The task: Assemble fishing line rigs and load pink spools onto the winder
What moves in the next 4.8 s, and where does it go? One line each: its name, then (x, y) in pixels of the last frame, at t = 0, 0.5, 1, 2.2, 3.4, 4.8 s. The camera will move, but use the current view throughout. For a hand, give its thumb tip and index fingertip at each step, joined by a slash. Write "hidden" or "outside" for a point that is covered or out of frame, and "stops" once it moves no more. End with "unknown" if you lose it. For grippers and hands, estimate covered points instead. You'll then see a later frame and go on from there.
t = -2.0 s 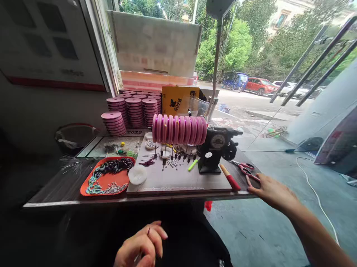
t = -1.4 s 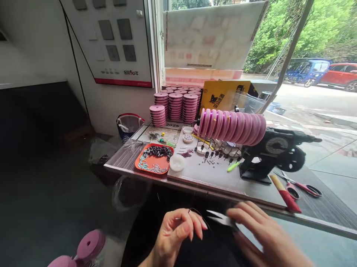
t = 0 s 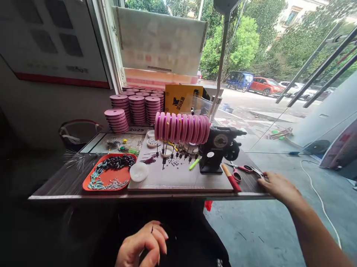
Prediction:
pink-handled pliers: (260, 175) (255, 187) stops
pink-handled scissors: (237, 170) (237, 170) (237, 170) (237, 170) hidden (178, 253)
red and tan stick tool: (231, 178) (231, 178) (231, 179) (171, 206) (231, 183) (231, 183)
thin metal needle: hidden hidden hidden hidden (150, 258) (148, 266)
thin fishing line rig: hidden (149, 239) (148, 239) (160, 214) (149, 237) (149, 237)
right hand: (262, 175)/(264, 177) (245, 170)/(248, 175) (238, 184)/(233, 180) (170, 192)/(176, 183) unknown

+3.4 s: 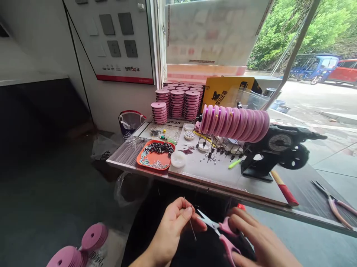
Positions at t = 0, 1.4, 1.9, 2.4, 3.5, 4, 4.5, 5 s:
pink-handled scissors: hidden (218, 229) (262, 208) (300, 190) stops
thin metal needle: (191, 222) (191, 227) (191, 212) (194, 220) (203, 171) (201, 172) stops
left hand: (194, 204)/(192, 213) (195, 206)/(193, 213) (193, 204)/(193, 210) (195, 206)/(195, 210) (197, 167)/(195, 165) (196, 163)/(196, 166) (179, 234)/(175, 234) (184, 141)/(185, 143)

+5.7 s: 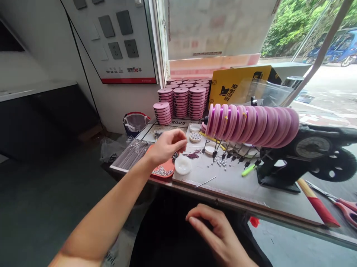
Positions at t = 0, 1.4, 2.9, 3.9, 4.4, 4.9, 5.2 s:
left hand: (186, 144)/(189, 147) (188, 227)/(190, 229) (184, 228)/(188, 234) (193, 238)/(193, 226) (194, 240)/(200, 230) (192, 229)/(196, 233) (193, 230)/(197, 235)
right hand: (190, 218)/(188, 227) (194, 227)/(191, 234) (196, 230)/(189, 226) (195, 221)/(195, 230) (196, 220)/(197, 231) (193, 223)/(195, 235) (194, 222)/(196, 232)

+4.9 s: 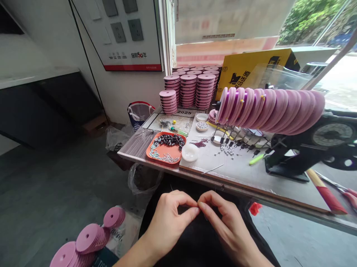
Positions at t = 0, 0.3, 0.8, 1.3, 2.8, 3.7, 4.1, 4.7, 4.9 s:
thin fishing line rig: (199, 205) (199, 204) (198, 205) (197, 206) (213, 184) (217, 187) (212, 192) stops
left hand: (199, 207)/(202, 211) (199, 208)/(203, 213) (198, 208)/(199, 215) (197, 207)/(197, 215) (210, 191)/(208, 194) (212, 192)/(210, 192) (212, 194)/(209, 197) stops
right hand: (201, 202)/(201, 212) (201, 201)/(202, 210) (202, 204)/(203, 214) (200, 203)/(202, 213) (225, 183)/(220, 184) (232, 188)/(225, 186) (219, 191)/(213, 190) stops

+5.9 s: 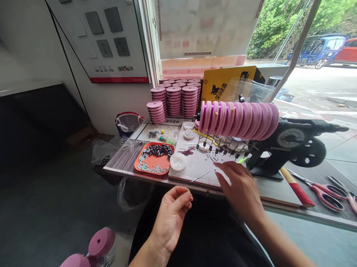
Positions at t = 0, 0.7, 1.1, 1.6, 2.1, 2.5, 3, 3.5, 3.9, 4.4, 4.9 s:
thin fishing line rig: (192, 195) (198, 195) (196, 200) (195, 200) (194, 202) (193, 202) (182, 207) (181, 202) (182, 200) (186, 201) (186, 203)
left hand: (191, 194)/(188, 194) (190, 194)/(197, 194) (195, 197)/(194, 216) (193, 197)/(194, 215) (195, 197)/(192, 214) (182, 192)/(191, 209) (181, 206)/(181, 219) (151, 166)/(149, 169) (149, 164)/(151, 167) (183, 202)/(172, 197) (182, 204)/(175, 202)
right hand: (219, 172)/(212, 167) (204, 198)/(201, 205) (201, 201)/(199, 208) (200, 202)/(198, 209) (200, 203)/(196, 209) (199, 201)/(197, 207) (187, 208)/(186, 213) (187, 204)/(187, 210) (189, 200)/(189, 207) (195, 203)/(191, 209) (192, 203)/(189, 209)

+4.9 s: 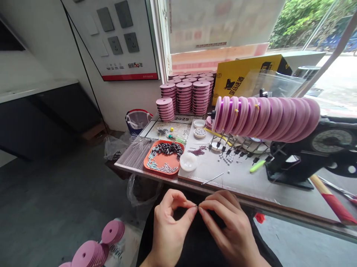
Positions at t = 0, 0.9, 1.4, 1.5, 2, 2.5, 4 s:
thin fishing line rig: (198, 206) (206, 182) (195, 181) (195, 180) (193, 178) (199, 180) (216, 180)
left hand: (194, 207)/(186, 204) (193, 201)/(196, 205) (192, 201)/(196, 189) (192, 201)/(196, 185) (191, 200)/(191, 178) (181, 203)/(190, 179) (181, 195)/(191, 175)
right hand: (205, 207)/(201, 214) (211, 183)/(209, 187) (199, 178)/(197, 183) (199, 178)/(197, 182) (198, 176)/(196, 184) (209, 178)/(207, 185) (250, 186)/(248, 195)

